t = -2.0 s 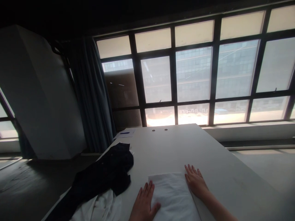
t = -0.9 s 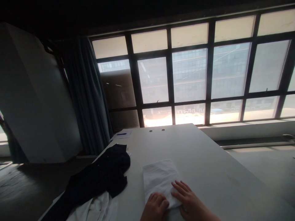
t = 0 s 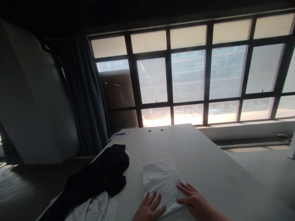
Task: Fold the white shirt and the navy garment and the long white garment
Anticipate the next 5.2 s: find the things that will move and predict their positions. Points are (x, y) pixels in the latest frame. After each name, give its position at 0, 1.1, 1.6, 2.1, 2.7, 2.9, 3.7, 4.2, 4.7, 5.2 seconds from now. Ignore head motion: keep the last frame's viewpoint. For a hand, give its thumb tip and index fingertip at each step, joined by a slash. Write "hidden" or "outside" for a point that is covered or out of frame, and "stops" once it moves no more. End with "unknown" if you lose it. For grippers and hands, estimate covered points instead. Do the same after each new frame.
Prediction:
folded white shirt: (163, 186) (165, 189) (163, 193) (164, 192) (164, 192) (164, 192) (164, 193) (167, 193) (166, 194) (166, 196)
left hand: (155, 213)/(165, 208) (167, 212)/(165, 187) (173, 206)/(177, 189) (163, 203)/(157, 184) (159, 201)/(155, 187) (158, 196)/(157, 191) (160, 179)/(152, 168) (151, 181)/(155, 171) unknown
right hand: (192, 209)/(177, 202) (174, 209)/(172, 188) (172, 193)/(167, 182) (166, 200)/(166, 185) (162, 180)/(160, 169) (167, 177)/(164, 169) (169, 176)/(166, 172) (179, 195)/(177, 181) (184, 193)/(179, 182) (190, 201)/(185, 198)

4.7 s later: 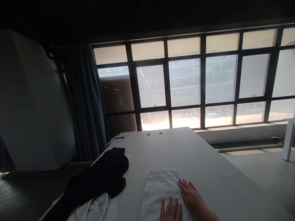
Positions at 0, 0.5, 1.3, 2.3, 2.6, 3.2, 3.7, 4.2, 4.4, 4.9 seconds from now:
folded white shirt: (165, 195) (165, 199) (162, 197) (163, 201) (166, 197) (172, 200) (176, 196) (183, 186) (191, 173) (203, 161)
right hand: (182, 194)/(177, 183) (187, 201)/(183, 198) (186, 204)/(180, 191) (189, 197)/(190, 199) (189, 189)/(190, 183) outside/(161, 204) outside/(167, 215) (176, 202)/(172, 188) (188, 185)/(182, 174) (192, 178)/(193, 169)

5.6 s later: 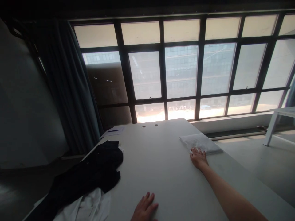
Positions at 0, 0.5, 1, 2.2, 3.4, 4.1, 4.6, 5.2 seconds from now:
navy garment: (85, 174) (85, 174) (85, 174) (91, 192) (145, 191) (153, 191) (155, 186) (166, 186)
left hand: outside/(156, 206) (155, 220)/(158, 205) (156, 210)/(157, 201) (145, 177)/(147, 175) (145, 196)/(142, 177) (155, 191)/(156, 180) (146, 183)/(144, 173) (150, 187)/(148, 175)
right hand: (192, 155)/(192, 149) (191, 161)/(193, 153) (174, 184)/(174, 171) (174, 179)/(172, 174) (163, 197)/(161, 199) (162, 176)/(160, 169) (188, 194)/(189, 185) (204, 162)/(203, 162)

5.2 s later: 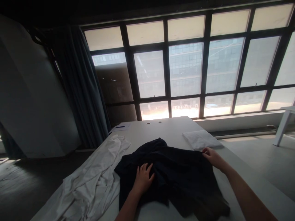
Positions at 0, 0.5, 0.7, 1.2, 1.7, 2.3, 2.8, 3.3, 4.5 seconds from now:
navy garment: (168, 175) (168, 174) (167, 170) (168, 165) (169, 162) (169, 166) (169, 165) (169, 173) (170, 177)
left hand: (154, 174)/(152, 164) (160, 180)/(157, 165) (159, 176)/(157, 164) (173, 186)/(172, 186) (157, 169)/(157, 172) (157, 170)/(157, 171) (131, 179)/(148, 172) (138, 187)/(153, 176) (153, 170)/(152, 171)
right hand: (203, 154)/(203, 154) (169, 183)/(172, 170) (174, 173)/(173, 162) (184, 161)/(182, 158) (182, 174)/(174, 166) (183, 169)/(178, 163) (174, 179)/(171, 175) (177, 195)/(178, 189) (205, 164)/(202, 160)

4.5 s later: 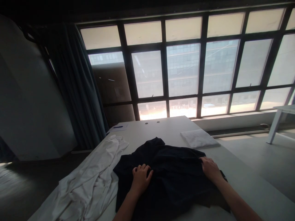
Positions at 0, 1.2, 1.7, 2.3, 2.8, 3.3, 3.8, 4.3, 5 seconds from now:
navy garment: (168, 176) (165, 170) (165, 173) (164, 170) (169, 172) (170, 172) stops
left hand: (151, 170)/(151, 170) (152, 174)/(155, 169) (155, 175)/(152, 163) (148, 169)/(148, 166) (154, 175)/(152, 164) (157, 180)/(156, 166) (164, 196)/(165, 176) (172, 210)/(169, 204) (172, 209)/(171, 208)
right hand: (203, 163)/(199, 159) (191, 137)/(190, 133) (180, 176)/(182, 167) (206, 185)/(208, 184) (222, 163)/(225, 162) unknown

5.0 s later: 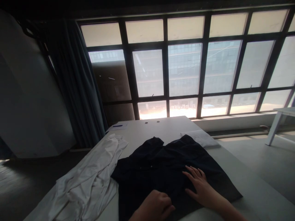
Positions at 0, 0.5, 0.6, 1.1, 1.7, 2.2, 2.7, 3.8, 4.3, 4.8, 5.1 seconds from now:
navy garment: (171, 175) (171, 176) (171, 175) (170, 178) (168, 185) stops
left hand: (172, 211)/(170, 210) (168, 218)/(166, 179) (167, 216)/(166, 179) (143, 189)/(143, 173) (137, 183)/(137, 180) (136, 164)/(131, 162) (123, 165)/(118, 168) (137, 157)/(135, 159) (155, 165)/(151, 159) stops
right hand: (187, 189)/(183, 174) (185, 194)/(180, 174) (182, 201)/(176, 178) (204, 182)/(203, 168) (197, 178)/(200, 178) (180, 161)/(182, 153) unknown

